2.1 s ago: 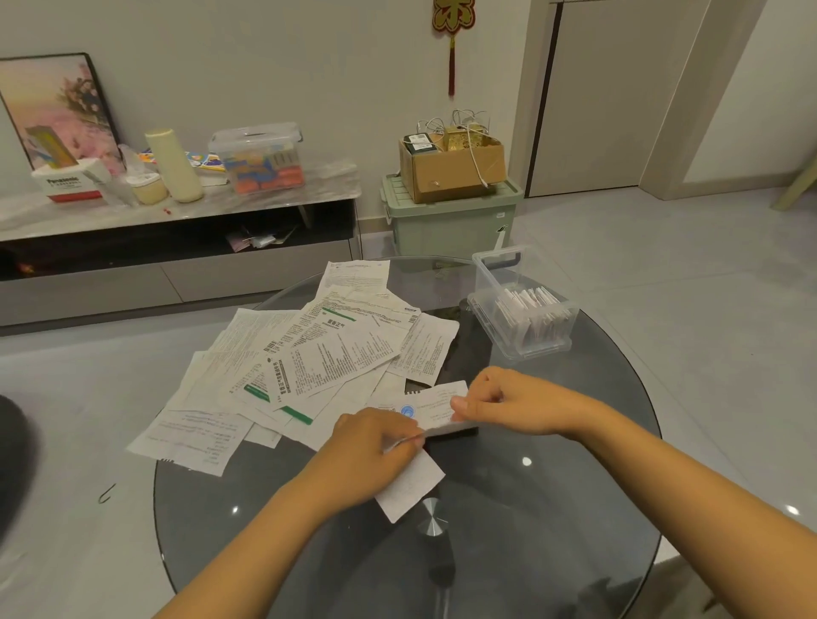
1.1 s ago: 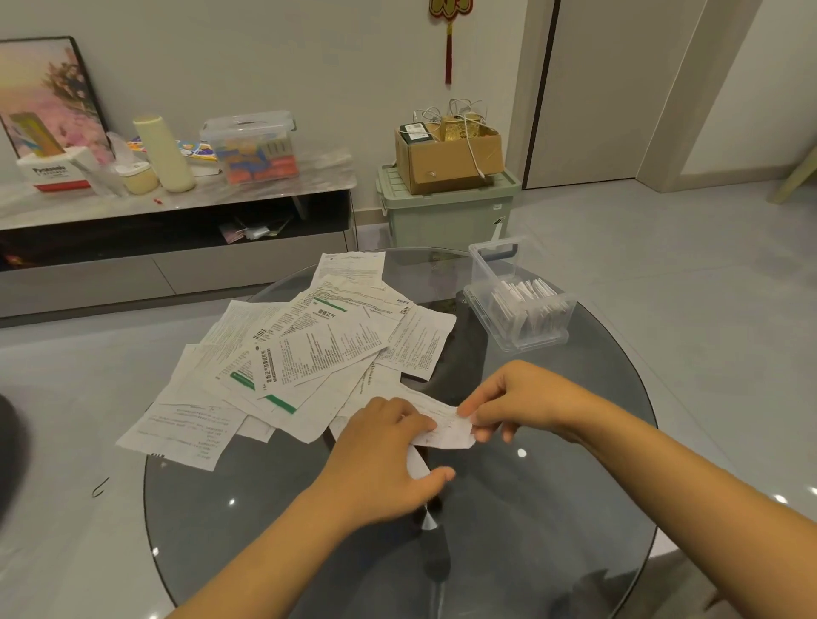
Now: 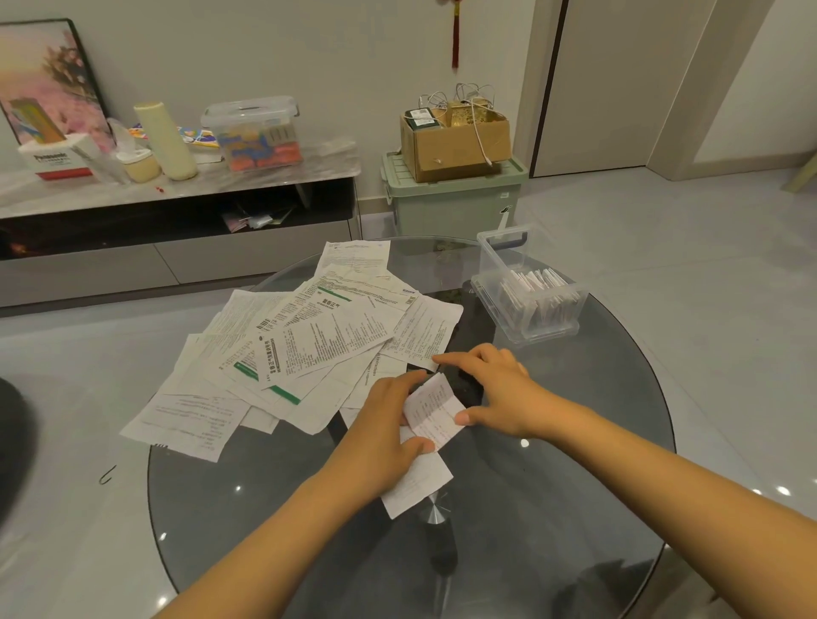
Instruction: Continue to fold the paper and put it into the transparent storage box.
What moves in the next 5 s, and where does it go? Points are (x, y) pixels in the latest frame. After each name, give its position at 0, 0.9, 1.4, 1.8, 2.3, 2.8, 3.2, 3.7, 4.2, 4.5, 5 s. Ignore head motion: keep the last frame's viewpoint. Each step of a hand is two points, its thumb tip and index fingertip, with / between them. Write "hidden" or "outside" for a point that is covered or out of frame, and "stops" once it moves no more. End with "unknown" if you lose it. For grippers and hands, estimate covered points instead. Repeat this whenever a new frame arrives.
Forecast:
small white leaflet with blue logo: (434, 410) (434, 405) (431, 410) (426, 403) (436, 379) (494, 313) (549, 249) (569, 241) (560, 263) hidden hidden
left hand: (436, 434)/(434, 370) (431, 422)/(430, 420) (423, 395)/(426, 402) (426, 405)/(425, 383) (428, 373)/(436, 378) (473, 300)/(479, 293) (522, 246)/(527, 234) (566, 278)/(569, 285) (562, 274)/(550, 290) (560, 280)/(558, 289) (564, 276)/(569, 280)
right hand: (451, 415)/(432, 353) (444, 432)/(451, 422) (436, 397)/(435, 397) (431, 404)/(436, 393) (445, 368)/(447, 373) (505, 301)/(501, 306) (568, 249)/(564, 254) (588, 245)/(586, 248) (585, 262)/(577, 265) (574, 271)/(577, 272) (590, 266)/(572, 268)

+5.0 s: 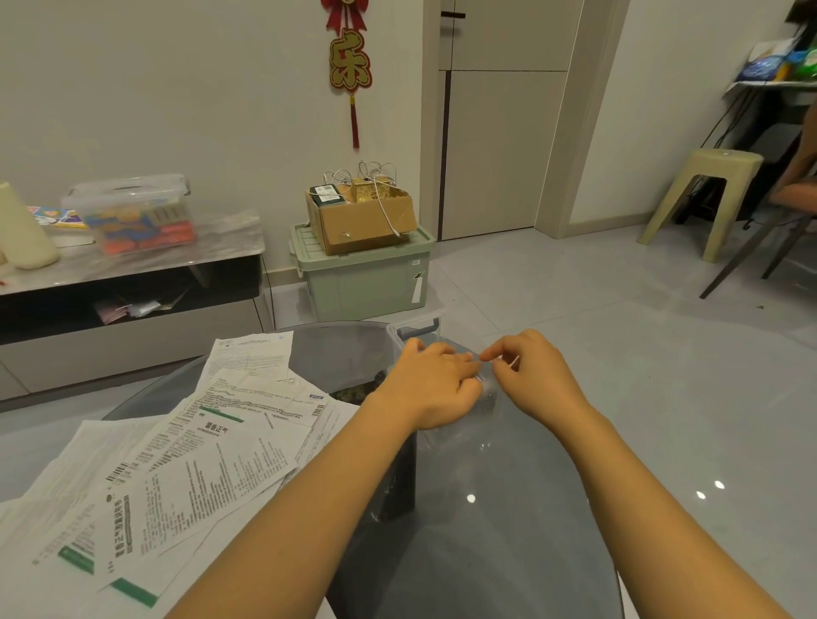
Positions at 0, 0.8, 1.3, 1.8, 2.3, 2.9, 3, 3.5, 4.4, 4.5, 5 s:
small white leaflet with green dot: hidden outside (344, 605) (342, 612) (350, 595) (341, 589) (344, 591) (356, 578) (359, 507) (373, 487) (446, 360)
left hand: (474, 373)/(481, 368) outside/(300, 617) outside/(357, 578) outside (336, 591)/(345, 533) outside/(351, 610) outside/(346, 617) (345, 592)/(346, 554) (349, 506)/(361, 505) (361, 479)/(369, 481) (422, 358)/(416, 342)
right hand: (499, 355)/(483, 356) (377, 501)/(356, 480) outside/(346, 590) outside (364, 540)/(366, 546) (356, 610)/(364, 605) (364, 589)/(369, 587) (364, 575)/(355, 564) (362, 504)/(365, 499) (376, 478)/(378, 477) (465, 357)/(462, 361)

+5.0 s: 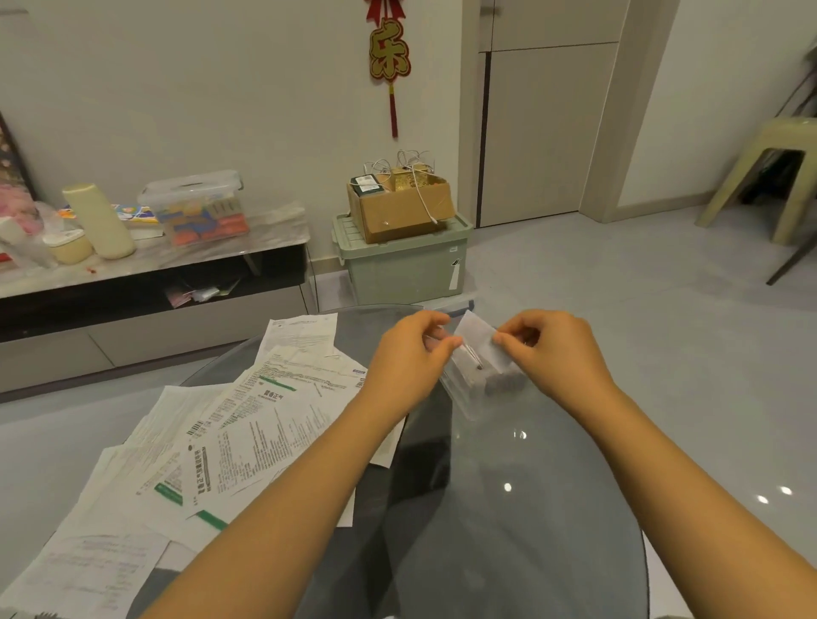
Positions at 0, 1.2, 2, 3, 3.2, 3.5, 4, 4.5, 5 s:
white leaflet with bold black title: (253, 448) (253, 448) (253, 448) (253, 448) (253, 448) (253, 448) (298, 473) (344, 493) (365, 523)
leaflet with green stripes: (214, 508) (214, 508) (214, 508) (214, 508) (214, 508) (214, 508) (217, 517) (288, 527) outside
large printed sheet with blue logo: (318, 374) (318, 374) (318, 374) (318, 374) (318, 374) (318, 374) (303, 400) (260, 487) (240, 524)
left hand: (457, 335)/(452, 321) (499, 346)/(514, 336) (473, 347)/(495, 364) (465, 346)/(488, 335) (436, 391)/(463, 358) (370, 486)/(375, 436) (347, 519)/(354, 467) (362, 514)/(347, 500) (339, 543)/(352, 546)
right hand: (498, 335)/(495, 338) (526, 337)/(529, 344) (523, 336)/(515, 342) (516, 335)/(510, 329) (479, 360)/(471, 345) (398, 444)/(388, 423) (384, 502)/(374, 465) (373, 529)/(360, 476) (396, 495)/(397, 495)

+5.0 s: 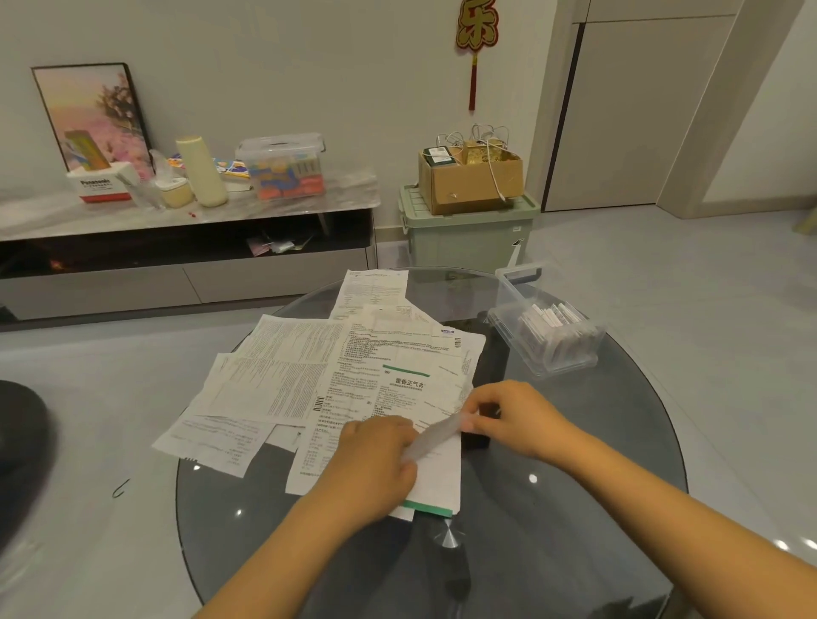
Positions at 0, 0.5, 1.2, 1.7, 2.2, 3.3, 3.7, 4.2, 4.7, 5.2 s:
white leaflet with bold black title: (431, 438) (431, 421) (439, 424) (439, 413) (453, 435) (430, 438) (443, 393) (508, 329) (597, 278) (585, 292)
left hand: (409, 448)/(419, 453) (429, 416)/(414, 405) (443, 447)/(439, 428) (419, 414)/(413, 375) (457, 454)/(456, 432) (438, 435)/(442, 412) (436, 376)/(443, 380) (498, 305)/(505, 310) (571, 298)/(579, 299) (583, 308)/(578, 321)
right hand: (458, 421)/(459, 422) (458, 429)/(473, 438) (464, 429)/(455, 431) (465, 413)/(486, 423) (458, 425)/(480, 430) (440, 431)/(435, 428) (450, 381)/(448, 381) (521, 316)/(516, 320) (614, 274)/(609, 280) (602, 291)/(599, 300)

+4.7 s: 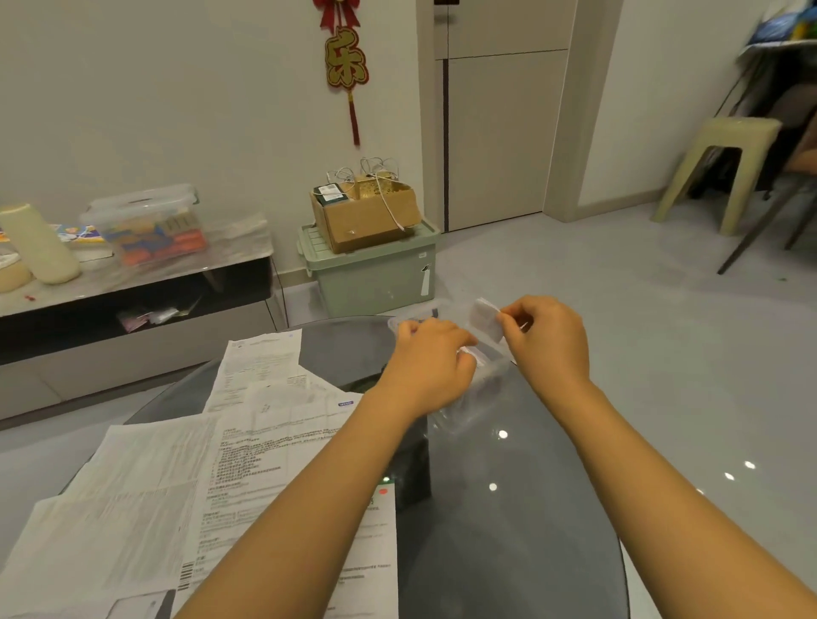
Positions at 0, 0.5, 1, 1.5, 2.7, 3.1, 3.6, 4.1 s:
white leaflet with bold black title: (489, 318) (482, 333) hidden hidden hidden hidden hidden hidden
leaflet with green stripes: (366, 562) (366, 562) (366, 562) (366, 562) (368, 528) (367, 532) (363, 506) (366, 501)
left hand: (467, 344)/(478, 339) (481, 354)/(483, 360) (466, 354)/(478, 348) (469, 351)/(488, 337) outside/(384, 537) outside/(381, 541) (325, 562)/(313, 525) (334, 562)/(335, 513)
right hand: (505, 310)/(502, 316) (499, 327)/(498, 336) (491, 339)/(499, 340) (500, 333)/(492, 345) (390, 604)/(371, 555) outside/(364, 592) (378, 513)/(379, 491) (376, 542)/(362, 514)

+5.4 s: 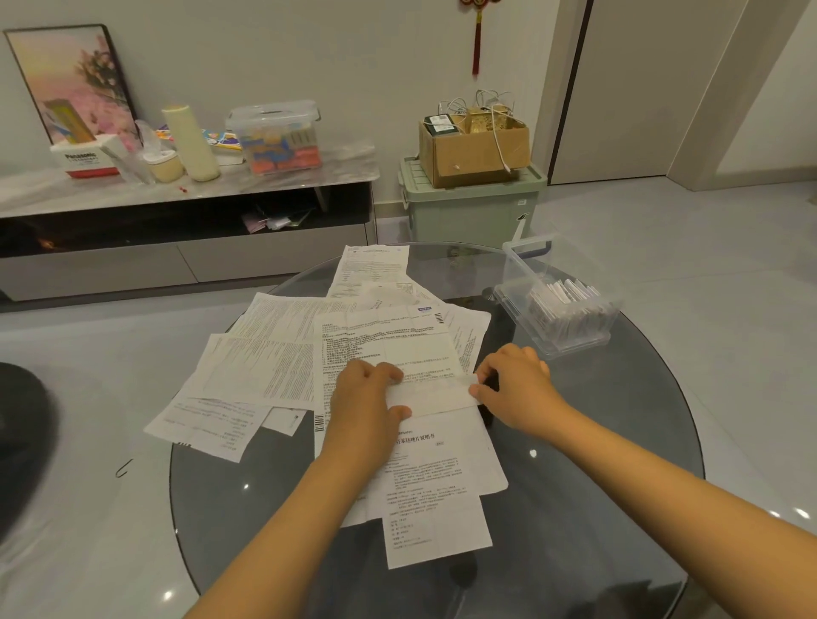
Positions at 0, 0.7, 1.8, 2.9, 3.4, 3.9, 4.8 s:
leaflet with green stripes: (434, 394) (458, 414) (419, 397) (464, 352) (527, 290) (600, 253) hidden
left hand: (405, 400)/(402, 371) (462, 412)/(451, 411) (425, 402)/(419, 367) (458, 333)/(463, 329) (529, 273)/(534, 267) (591, 277)/(599, 280) (594, 283)/(601, 280)
right hand: (466, 381)/(475, 380) (471, 393)/(475, 416) (416, 401)/(418, 381) (478, 342)/(475, 345) (548, 285)/(545, 286) (627, 256)/(621, 259) (609, 277)/(608, 278)

